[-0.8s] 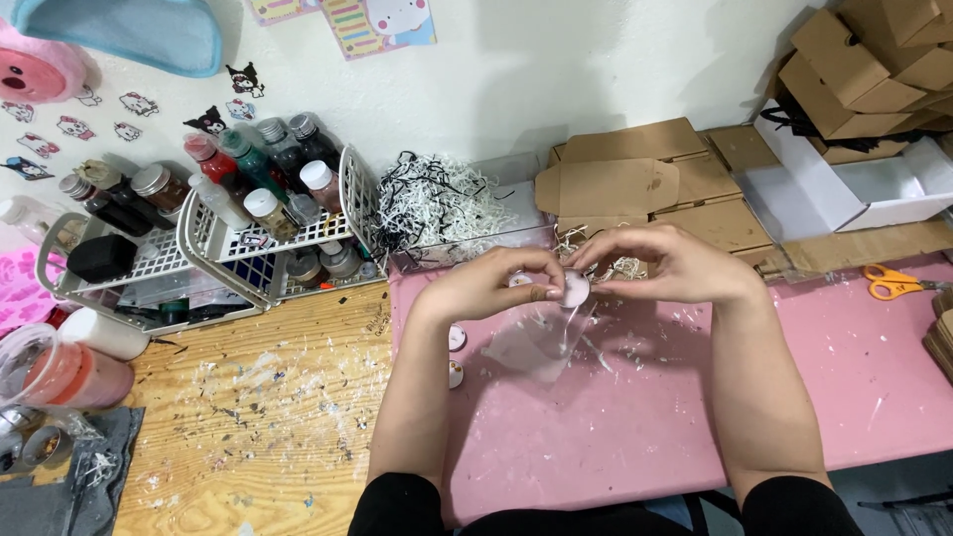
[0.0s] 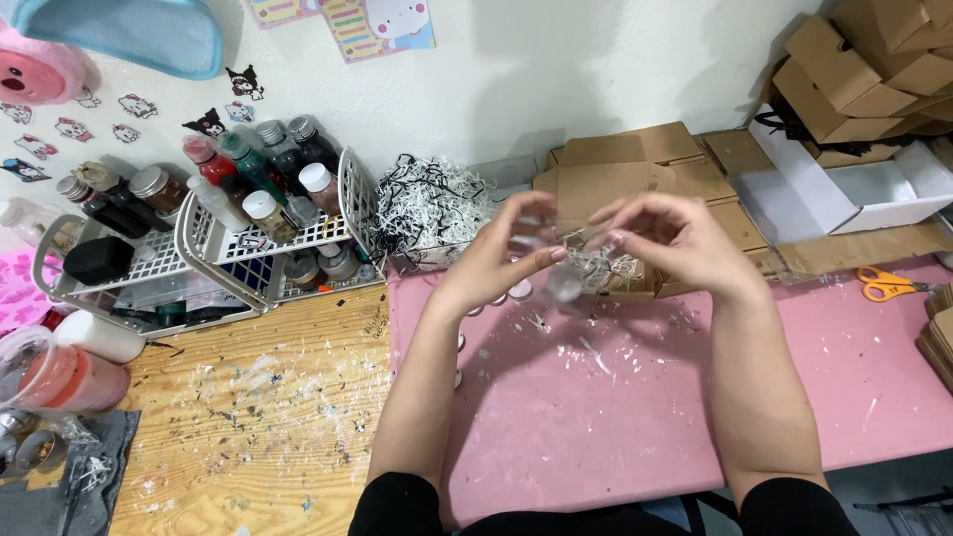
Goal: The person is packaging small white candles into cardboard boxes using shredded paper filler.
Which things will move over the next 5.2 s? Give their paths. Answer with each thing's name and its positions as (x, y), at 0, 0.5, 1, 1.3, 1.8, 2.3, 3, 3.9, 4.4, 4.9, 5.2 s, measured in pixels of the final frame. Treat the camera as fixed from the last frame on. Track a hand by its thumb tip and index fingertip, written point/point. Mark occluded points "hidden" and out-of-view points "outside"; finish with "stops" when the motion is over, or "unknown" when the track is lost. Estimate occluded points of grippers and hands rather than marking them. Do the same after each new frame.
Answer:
small white tealight candle: (566, 286) (585, 269) (606, 239) (624, 230) (588, 256) (593, 262) (576, 266) (565, 266) (565, 264) (582, 288) (576, 292)
clear plastic bag: (567, 265) (589, 254) (615, 238) (637, 224) (599, 252) (603, 260) (592, 260) (583, 258) (577, 256) (601, 280) (594, 284)
brown cardboard box with shredded paper filler: (603, 250) (603, 250) (603, 250) (603, 250) (603, 250) (610, 250) (596, 232) (587, 224) (586, 220) (612, 245) (602, 251)
left hand: (563, 252)/(555, 212) (571, 239)/(578, 226) (545, 261)/(551, 247) (561, 248)/(567, 241) (555, 251)/(546, 216) (593, 305)/(550, 229) (583, 303)/(545, 233) (578, 305)/(523, 234) (577, 304)/(527, 237) (583, 330)/(529, 247) (586, 330)/(528, 234)
right hand: (613, 245)/(607, 240) (612, 250)/(607, 189) (650, 215)/(653, 204) (672, 223)/(672, 213) (634, 236)/(633, 229) (629, 251)/(641, 243) (631, 243)/(651, 221) (634, 240)/(627, 225) (609, 262)/(605, 258) (653, 236)/(671, 188) (638, 238)/(641, 223)

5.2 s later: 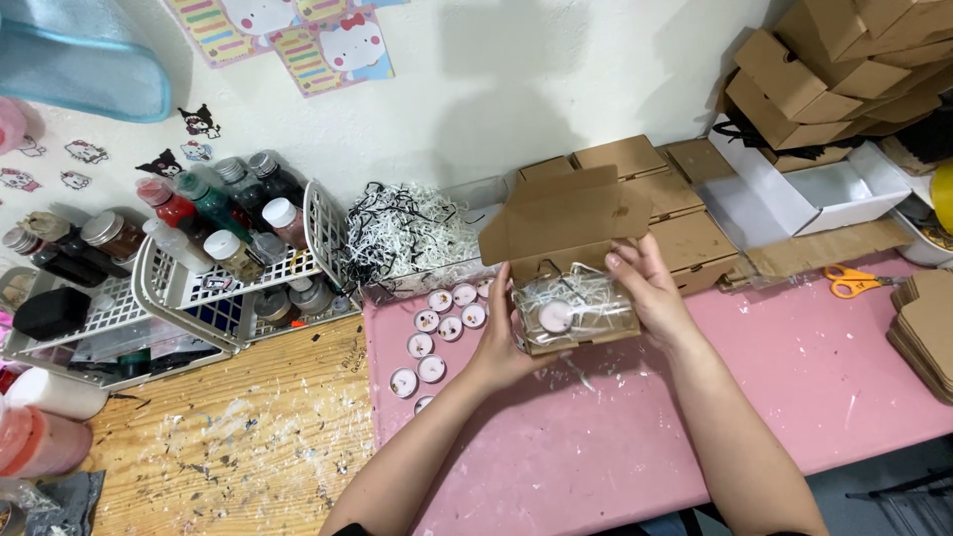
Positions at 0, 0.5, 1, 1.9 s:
small white tealight candle: (555, 317) (538, 292) (535, 295) (522, 297)
clear plastic bag: (573, 308) (553, 282) (549, 284) (541, 288)
brown cardboard box with shredded paper filler: (572, 292) (553, 270) (548, 273) (543, 278)
left hand: (568, 357)/(503, 262) (551, 325)/(493, 264) (550, 325)/(494, 265) (526, 324)/(485, 270)
right hand: (614, 259)/(615, 243) (625, 256)/(616, 237) (601, 273)/(604, 236) (593, 288)/(595, 258)

